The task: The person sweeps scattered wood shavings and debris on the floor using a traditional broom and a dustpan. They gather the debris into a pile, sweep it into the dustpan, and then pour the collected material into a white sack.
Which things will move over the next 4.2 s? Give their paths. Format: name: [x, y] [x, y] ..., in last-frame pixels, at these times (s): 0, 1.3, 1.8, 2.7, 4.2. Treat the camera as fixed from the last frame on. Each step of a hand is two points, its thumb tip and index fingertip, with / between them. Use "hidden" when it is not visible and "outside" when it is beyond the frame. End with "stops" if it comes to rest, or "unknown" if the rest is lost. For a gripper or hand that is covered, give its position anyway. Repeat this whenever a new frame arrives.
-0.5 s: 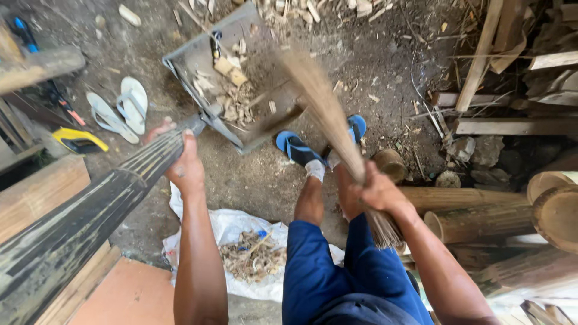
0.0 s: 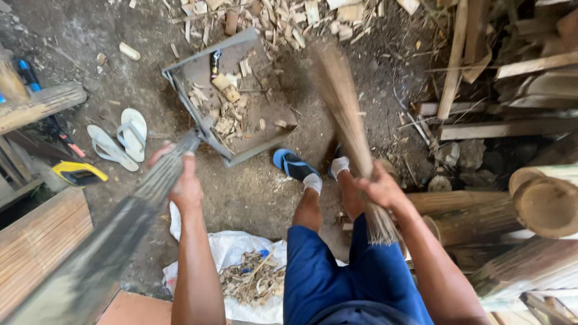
stick broom: [352, 134] [332, 81] [288, 36] outside [274, 122]
metal dustpan with long bamboo handle: [224, 110] [213, 108] [196, 117] [186, 85] [197, 192]
pile of wood shavings and scraps: [226, 101] [249, 98] [249, 98] [249, 98] [246, 106]
left hand: [186, 153]/[162, 146] [166, 173]/[153, 187] [180, 148]/[173, 164] [168, 128]/[164, 149] [224, 257]/[219, 259]
right hand: [358, 178]/[366, 157] [391, 110]/[383, 74] [324, 65]/[324, 46] [300, 18]/outside [307, 132]/[292, 101]

